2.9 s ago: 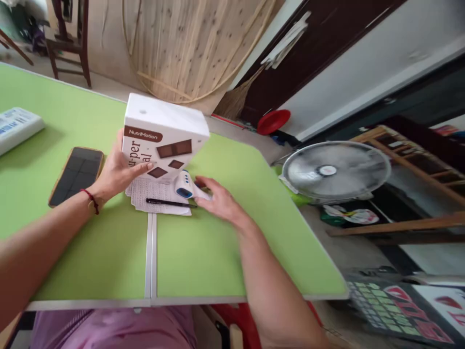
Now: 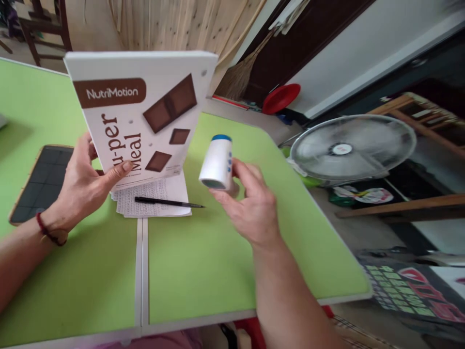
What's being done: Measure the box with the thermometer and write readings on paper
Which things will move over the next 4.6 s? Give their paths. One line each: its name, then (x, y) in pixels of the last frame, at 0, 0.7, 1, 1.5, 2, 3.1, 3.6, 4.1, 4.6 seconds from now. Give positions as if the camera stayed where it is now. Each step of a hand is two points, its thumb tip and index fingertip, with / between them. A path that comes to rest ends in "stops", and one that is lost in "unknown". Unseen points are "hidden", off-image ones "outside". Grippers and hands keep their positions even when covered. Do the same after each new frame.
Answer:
white and blue infrared thermometer: (219, 168) (189, 178) (193, 177) stops
black pen: (169, 203) (169, 203) (169, 203) (177, 198) (232, 224) (214, 222) (212, 222) (215, 222) (216, 220)
left hand: (139, 164)/(118, 136) (127, 161)/(121, 140) (126, 167)/(93, 111) (150, 206)/(148, 208) (147, 212)/(149, 215) stops
right hand: (208, 187)/(220, 162) (194, 187)/(191, 175) (198, 189)/(191, 187) (200, 204)/(199, 209) (181, 204)/(180, 199) (173, 212)/(174, 216) stops

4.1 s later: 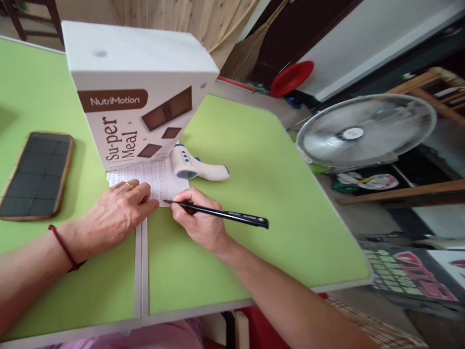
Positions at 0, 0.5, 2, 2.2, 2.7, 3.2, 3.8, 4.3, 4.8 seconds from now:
black pen: (216, 212) (218, 211) (221, 212) (226, 211) (220, 211) (221, 211) (208, 226) (175, 202) (160, 204)
left hand: (142, 205)/(150, 207) (143, 204)/(149, 208) (142, 204)/(150, 208) (142, 205)/(150, 208) (142, 204)/(150, 208) (141, 203)/(152, 206) (143, 203)/(154, 184) (135, 188)/(128, 190) (132, 147)/(104, 106)
right hand: (173, 204)/(175, 208) (174, 204)/(177, 209) (178, 204)/(181, 210) (180, 202)/(182, 208) (177, 202)/(179, 208) (178, 202)/(178, 207) (177, 198)/(166, 190) (183, 201)/(173, 189) (176, 205)/(165, 203)

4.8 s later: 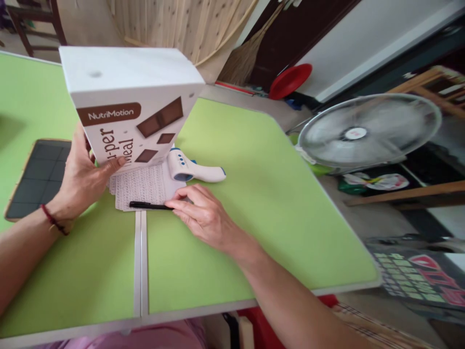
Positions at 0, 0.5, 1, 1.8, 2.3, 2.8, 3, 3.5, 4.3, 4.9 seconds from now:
white NutriMotion Super Meal box: (129, 111) (141, 120) (157, 127) (161, 126) (161, 126) (160, 125) (160, 124) (146, 119) (140, 115) (137, 109)
white and blue infrared thermometer: (191, 169) (191, 169) (219, 160) (176, 208) (177, 208) (175, 207) (177, 208) (208, 162) (196, 176) (196, 176)
black pen: (158, 207) (149, 205) (149, 205) (149, 205) (149, 205) (149, 205) (149, 205) (149, 205) (149, 205) (192, 167)
left hand: (131, 153)/(106, 116) (123, 152)/(133, 159) (141, 167)/(139, 153) (145, 176)/(133, 145) (145, 175)/(133, 145) (145, 175)/(133, 146) (146, 177)/(134, 155) (135, 168)/(121, 149) (126, 161)/(113, 134) (148, 198)/(152, 193)
right hand: (176, 207)/(165, 206) (195, 191)/(190, 190) (211, 177)/(220, 159) (166, 233)/(165, 214) (168, 231)/(166, 219) (167, 233)/(167, 219) (168, 234)/(173, 226) (203, 180)/(209, 158) (194, 192)/(184, 185) (198, 191)/(198, 192)

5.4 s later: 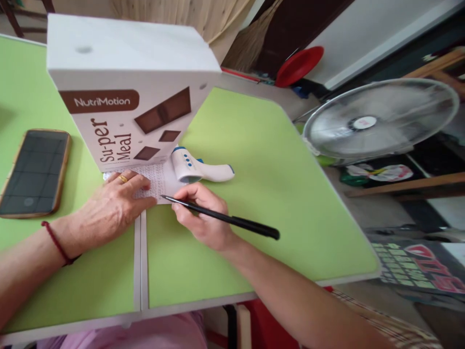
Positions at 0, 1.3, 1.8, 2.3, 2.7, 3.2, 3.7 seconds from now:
right hand: (173, 205)/(176, 203) (172, 204)/(177, 211) (173, 204)/(180, 211) (174, 203)/(180, 209) (175, 202)/(181, 210) (179, 200)/(183, 208) (179, 202)/(184, 211)

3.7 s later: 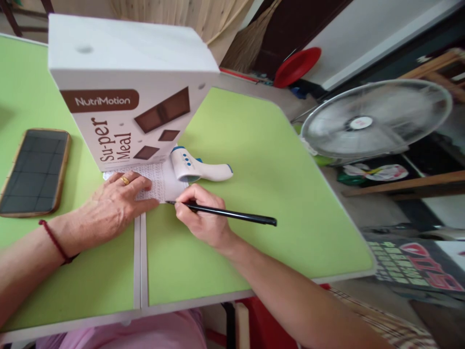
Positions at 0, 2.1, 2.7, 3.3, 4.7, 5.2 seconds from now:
white NutriMotion Super Meal box: (133, 95) (133, 95) (132, 101) (145, 120) (156, 128) (156, 127)
white and blue infrared thermometer: (195, 169) (195, 169) (195, 169) (262, 151) (181, 211) (180, 211)
black pen: (221, 212) (200, 166) (146, 224) stops
right hand: (178, 201)/(184, 210) (188, 198)/(182, 184) (171, 218)/(169, 209) (218, 179)/(231, 164) (163, 236)/(170, 227) (162, 238)/(168, 227)

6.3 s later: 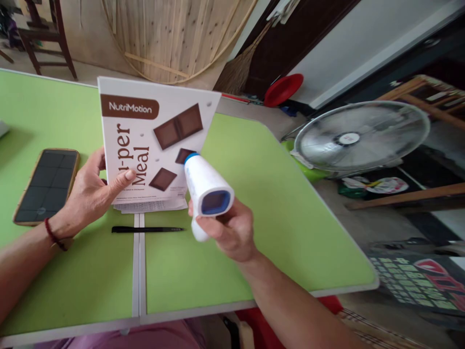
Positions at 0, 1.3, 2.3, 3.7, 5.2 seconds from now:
white NutriMotion Super Meal box: (154, 142) (139, 134) (134, 131) (109, 102) (100, 97)
white and blue infrared thermometer: (206, 193) (211, 182) stops
black pen: (147, 230) (155, 227) (193, 237) (189, 252) (191, 236)
stack of written paper sheets: (150, 205) (150, 205) (150, 205) (151, 183) (150, 182)
left hand: (138, 169)/(126, 155) (130, 168)/(112, 146) (128, 168)/(112, 145) (123, 159)/(89, 133) (120, 162)/(81, 131)
right hand: (192, 217)/(195, 207) (181, 223)/(182, 231) (169, 212)/(163, 211) (170, 226)/(155, 228) (164, 221)/(165, 208)

